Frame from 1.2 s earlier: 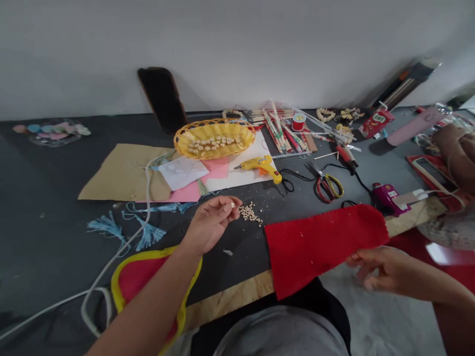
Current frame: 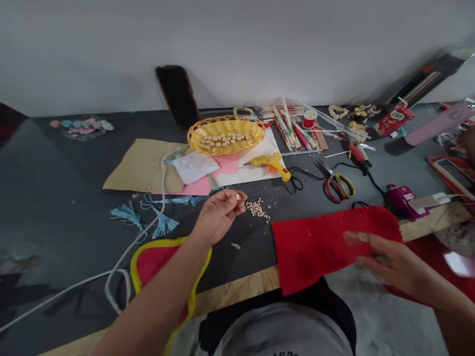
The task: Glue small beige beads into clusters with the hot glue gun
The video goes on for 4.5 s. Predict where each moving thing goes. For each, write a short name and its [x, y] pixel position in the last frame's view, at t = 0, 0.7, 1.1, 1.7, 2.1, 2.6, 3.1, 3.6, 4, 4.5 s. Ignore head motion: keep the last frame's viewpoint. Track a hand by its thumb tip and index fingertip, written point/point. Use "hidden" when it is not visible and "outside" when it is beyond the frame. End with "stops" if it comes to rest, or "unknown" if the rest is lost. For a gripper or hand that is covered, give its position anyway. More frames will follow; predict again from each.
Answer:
yellow hot glue gun: [272, 163] [269, 163] [276, 154] [293, 175] [287, 189] [282, 193] [282, 194] [283, 194] [282, 194] [286, 186]

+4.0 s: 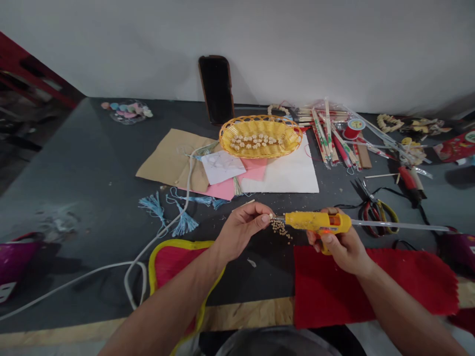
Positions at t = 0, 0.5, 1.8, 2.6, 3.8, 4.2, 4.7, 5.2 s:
yellow hot glue gun: [320, 223] [325, 213] [303, 170] stops
small beige bead cluster: [271, 216] [267, 209] [267, 211] [280, 227] [281, 232] [282, 232] [284, 237] [284, 237]
left hand: [270, 216]/[271, 218] [268, 211]/[267, 212] [268, 214]/[268, 214] [281, 227]/[279, 229] [284, 234]/[280, 237] [284, 234]/[279, 237] [284, 237]/[279, 240] [284, 238]/[282, 237]
right hand: [321, 233]/[320, 221] [332, 219]/[319, 212] [286, 212]/[284, 215] [287, 229]/[283, 230] [289, 231]/[286, 238] [288, 234]/[286, 236] [286, 240]/[281, 235] [284, 244]/[279, 233]

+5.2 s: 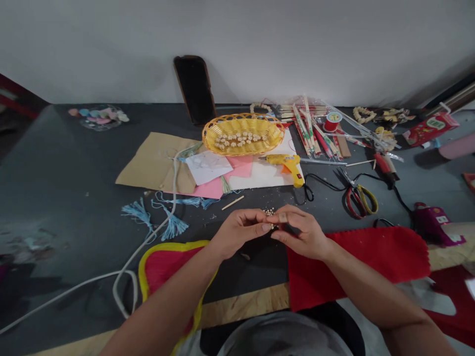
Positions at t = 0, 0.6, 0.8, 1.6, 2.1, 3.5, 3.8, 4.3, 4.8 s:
small beige bead cluster: [272, 226] [273, 232] [273, 233] [276, 225] [285, 214] [283, 214] [284, 214] [283, 215] [281, 218]
left hand: [272, 227]/[272, 228] [275, 232]/[269, 236] [276, 232]/[269, 237] [272, 229]/[272, 225] [268, 222]/[263, 227] [271, 228]/[269, 219] [267, 220]/[267, 225] [274, 227]/[272, 224] [274, 230]/[267, 232]
right hand: [273, 233]/[267, 223] [272, 234]/[270, 231] [273, 235]/[270, 233] [278, 228]/[274, 224] [287, 216]/[284, 212] [285, 218]/[281, 213] [284, 219]/[280, 213] stops

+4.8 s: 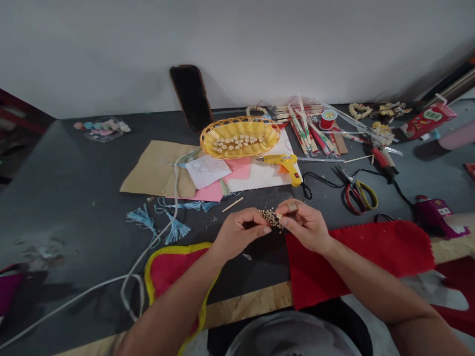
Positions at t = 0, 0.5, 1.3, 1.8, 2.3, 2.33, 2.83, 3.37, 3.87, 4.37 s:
small beige bead cluster: [279, 217] [270, 225] [272, 224] [260, 211] [252, 205] [252, 205] [253, 205] [258, 210] stops
left hand: [273, 229]/[266, 231] [271, 227]/[260, 228] [274, 224]/[272, 227] [262, 211]/[261, 214] [253, 207]/[252, 209] [252, 206]/[252, 208] [253, 207]/[252, 209] [260, 212]/[257, 212] stops
right hand: [280, 220]/[276, 214] [271, 228]/[268, 224] [273, 227]/[268, 223] [288, 207]/[287, 202] [303, 197]/[296, 193] [305, 195]/[298, 192] [319, 223]/[310, 224] [329, 246]/[324, 250] [365, 234]/[368, 248] [406, 301]/[393, 276]

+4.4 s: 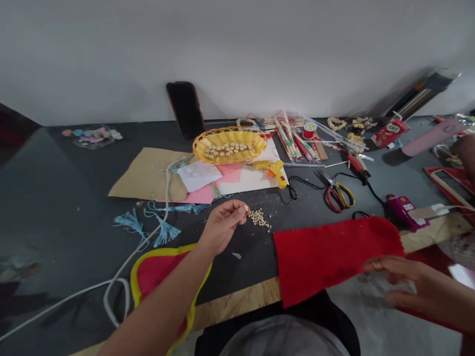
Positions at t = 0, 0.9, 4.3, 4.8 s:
yellow hot glue gun: [272, 168] [272, 168] [280, 205] [280, 202]
right hand: [380, 285]/[369, 264] [283, 172]/[283, 168] [286, 221]/[281, 228] unknown

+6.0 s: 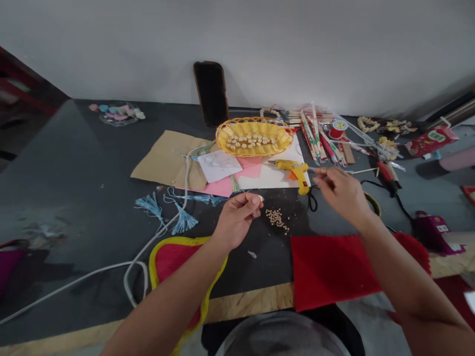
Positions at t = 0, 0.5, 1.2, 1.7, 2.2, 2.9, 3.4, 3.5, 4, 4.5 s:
small beige bead cluster: [261, 199] [261, 199] [271, 207] [275, 212] [276, 213] [277, 216] [280, 224] [280, 224] [280, 222] [291, 210]
left hand: [261, 201]/[257, 205] [261, 201]/[258, 205] [271, 208]/[268, 213] [276, 213]/[273, 217] [277, 213]/[273, 218] [277, 216]/[274, 221] [281, 222]/[275, 230] [281, 223]/[275, 231] [281, 221]/[276, 227] [280, 220]/[274, 220]
right hand: [315, 181]/[313, 178] [269, 206]/[266, 208] [287, 212]/[284, 213] [281, 215]/[278, 217] [282, 215]/[282, 216] [281, 220]/[281, 214] [281, 228]/[276, 221] [281, 228]/[276, 222] [281, 226]/[276, 220] [292, 214]/[289, 209]

